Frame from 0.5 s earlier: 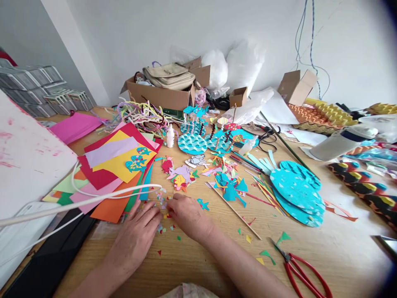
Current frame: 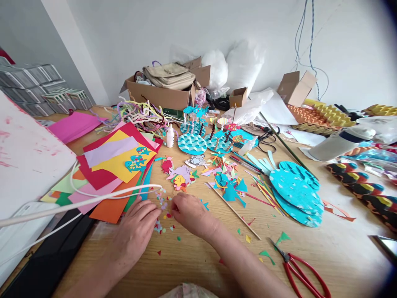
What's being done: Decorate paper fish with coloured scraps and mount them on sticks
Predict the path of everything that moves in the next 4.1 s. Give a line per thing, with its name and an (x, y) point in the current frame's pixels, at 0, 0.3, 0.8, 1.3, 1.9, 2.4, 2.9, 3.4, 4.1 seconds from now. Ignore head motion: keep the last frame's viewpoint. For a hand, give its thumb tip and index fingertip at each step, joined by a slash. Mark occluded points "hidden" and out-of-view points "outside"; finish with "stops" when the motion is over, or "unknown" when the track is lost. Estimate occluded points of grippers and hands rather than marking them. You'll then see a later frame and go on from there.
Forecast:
tiny yellow paper dot: hidden (171, 212) (170, 214) (172, 215) (175, 216) (181, 217) (210, 207) hidden hidden
left hand: (155, 216)/(164, 212) (164, 214)/(169, 209) (167, 213)/(167, 218) (167, 213)/(167, 220) (171, 215)/(171, 221) (176, 214)/(178, 219) (183, 211)/(189, 214) (184, 209)/(194, 212) (183, 208)/(195, 211)
right hand: (175, 209)/(174, 211) (175, 214)/(173, 216) (177, 218)/(175, 220) (179, 236)/(172, 233) (181, 219)/(177, 221) (185, 219)/(183, 222) (212, 205)/(209, 208) (210, 206)/(206, 208) (209, 205)/(205, 208)

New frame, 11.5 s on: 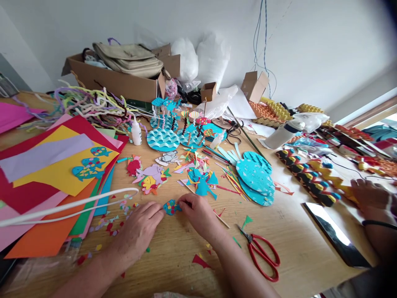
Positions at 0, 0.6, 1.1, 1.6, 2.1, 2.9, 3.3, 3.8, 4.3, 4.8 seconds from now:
right hand: (182, 203)/(175, 207) (180, 202)/(175, 207) (179, 202)/(175, 208) (179, 200)/(175, 206) (179, 202)/(175, 207) (178, 201)/(176, 207) (182, 200)/(178, 205) (180, 199)/(176, 204) (178, 200)/(176, 206) (186, 198)/(181, 196)

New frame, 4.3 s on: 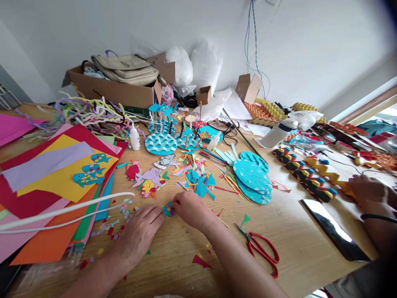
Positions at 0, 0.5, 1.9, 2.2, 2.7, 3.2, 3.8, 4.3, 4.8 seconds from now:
blue paper fish with coloured dots: (169, 209) (171, 209) (169, 209) (169, 208) (168, 205) (166, 197) (169, 198) (167, 197) (172, 185)
left hand: (152, 222)/(166, 218) (151, 222)/(166, 217) (157, 217)/(169, 204) (159, 211)/(170, 202) (165, 202)/(171, 200) (165, 194)/(164, 197) (163, 193)/(166, 194) (170, 198)/(168, 199) (166, 219)/(167, 220)
right hand: (177, 202)/(175, 208) (184, 200)/(179, 198) (183, 206)/(177, 207) (183, 205)/(178, 207) (182, 205)/(178, 208) (173, 206)/(175, 200) (174, 204)/(176, 203) (175, 202)/(176, 202) (181, 189)/(181, 192)

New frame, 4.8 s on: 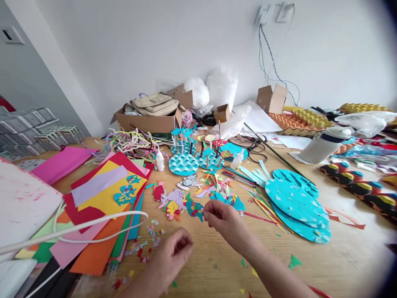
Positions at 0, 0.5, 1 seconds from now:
blue paper fish with coloured dots: (195, 209) (123, 192) (109, 208)
left hand: (190, 248)/(191, 249) (209, 286)/(199, 284) (199, 273)/(206, 277)
right hand: (204, 215)/(204, 218) (130, 196)/(130, 198) (119, 207)/(118, 210)

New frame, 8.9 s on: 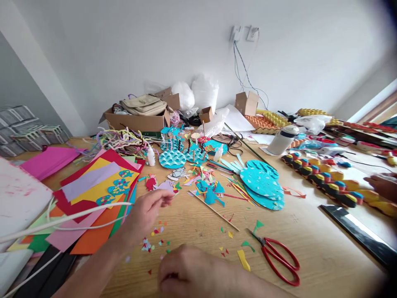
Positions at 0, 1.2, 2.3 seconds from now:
left hand: (165, 199)/(176, 198) (107, 271)/(118, 251) (104, 267)/(114, 252)

